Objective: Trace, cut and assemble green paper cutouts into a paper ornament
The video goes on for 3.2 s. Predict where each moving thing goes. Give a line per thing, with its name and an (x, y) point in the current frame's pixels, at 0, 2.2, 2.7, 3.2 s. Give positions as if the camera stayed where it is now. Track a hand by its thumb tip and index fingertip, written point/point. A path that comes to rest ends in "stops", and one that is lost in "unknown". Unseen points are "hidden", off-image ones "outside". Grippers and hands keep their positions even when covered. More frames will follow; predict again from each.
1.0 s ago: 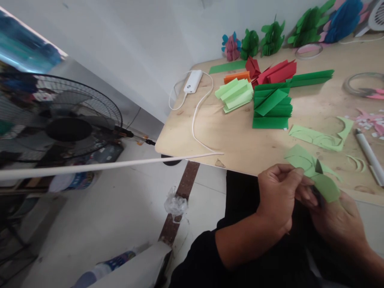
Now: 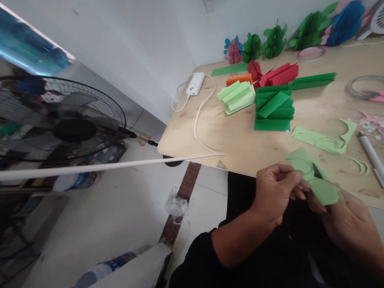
light green folded paper cutout: (313, 175) (309, 182) (307, 183) (306, 186)
blue-handled thread snips: (319, 174) hidden hidden (342, 180)
left hand: (306, 171)/(298, 178) (310, 175)/(295, 179) (310, 177)/(294, 181) (306, 180)/(292, 183)

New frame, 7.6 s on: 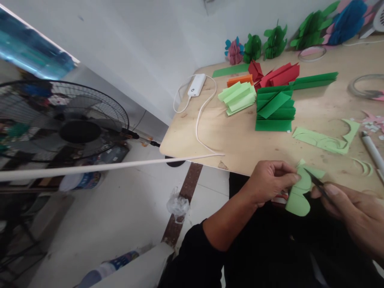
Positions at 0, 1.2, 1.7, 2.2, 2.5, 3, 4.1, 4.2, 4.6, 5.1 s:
light green folded paper cutout: (300, 190) (302, 188) (312, 168) (313, 154) (301, 151) (294, 149) (298, 151) (299, 151) (299, 150) (295, 146)
blue-handled thread snips: (321, 187) (325, 183) (334, 161) (345, 155) (323, 166) hidden hidden hidden hidden hidden
left hand: (310, 178)/(299, 180) (322, 180)/(304, 175) (333, 156)/(317, 156) (316, 136)/(302, 143) (291, 136)/(283, 141) (285, 133)/(277, 140) (299, 139)/(289, 148) (299, 138)/(289, 148) (300, 141)/(290, 148) (302, 144)/(288, 142)
right hand: (321, 188)/(312, 196) (328, 185)/(326, 197) (339, 163)/(332, 176) (347, 161)/(337, 164) (319, 172)/(319, 158) unknown

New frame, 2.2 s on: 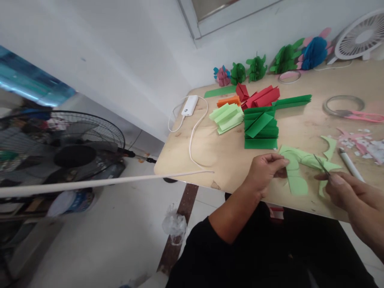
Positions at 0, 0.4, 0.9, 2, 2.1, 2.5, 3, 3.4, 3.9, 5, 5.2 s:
light green folded paper cutout: (295, 174) (284, 172) (278, 170) (283, 171) (283, 171) (283, 170) (280, 166) (284, 169) (294, 167) (294, 177) (298, 181)
blue-handled thread snips: (327, 172) (309, 184) hidden hidden hidden hidden hidden hidden (288, 175) hidden hidden
left hand: (294, 159)/(285, 163) (273, 158)/(269, 161) (267, 155)/(263, 160) (280, 161)/(274, 168) (280, 161)/(274, 169) (282, 163)/(275, 167) (285, 165)/(274, 161) (272, 166)/(268, 159) (269, 169)/(255, 149) (303, 180)/(290, 160) (310, 186)/(295, 165)
right hand: (328, 179)/(323, 180) (305, 190)/(305, 174) unknown

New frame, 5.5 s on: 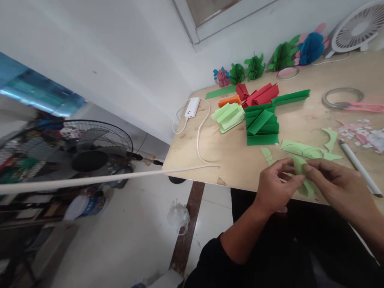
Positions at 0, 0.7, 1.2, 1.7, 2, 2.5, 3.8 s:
left hand: (307, 177)/(298, 160) (304, 177)/(296, 167) (306, 180)/(297, 167) (308, 181)/(298, 167) (302, 180)/(300, 168) (296, 175)/(293, 170) (298, 174)/(289, 181)
right hand: (303, 170)/(303, 168) (303, 167)/(302, 166) (305, 167)/(306, 166) (304, 167)/(304, 168) (300, 170)/(303, 173) (300, 170)/(304, 177) (293, 172)/(295, 179)

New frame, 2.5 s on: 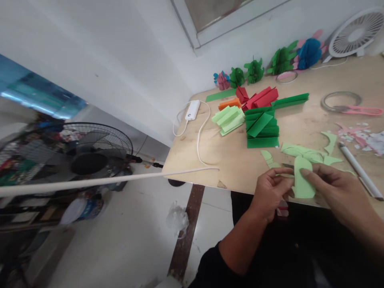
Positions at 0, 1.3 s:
light green folded paper cutout: (303, 177) (298, 183)
left hand: (297, 179)/(293, 173) (299, 178)/(290, 184)
right hand: (300, 173)/(305, 180) (294, 176)/(296, 182)

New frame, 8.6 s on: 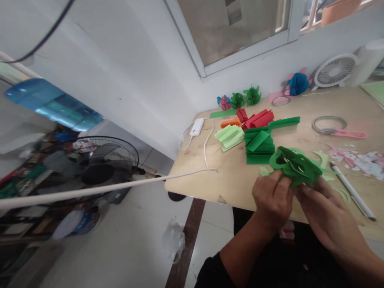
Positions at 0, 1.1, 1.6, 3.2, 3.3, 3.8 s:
large dark green paper ornament: (296, 166) (264, 179) (271, 185) (261, 179) (261, 180) (256, 181)
left hand: (287, 185)/(291, 177) (268, 201)/(270, 195) (258, 188)/(258, 181) (257, 190)/(262, 187) (257, 190)/(262, 187) (247, 188)/(250, 186)
right hand: (302, 186)/(302, 177) (276, 199)/(271, 191) (280, 207)/(277, 200) (290, 217)/(286, 202) (291, 217)/(287, 202) (294, 215)/(290, 201)

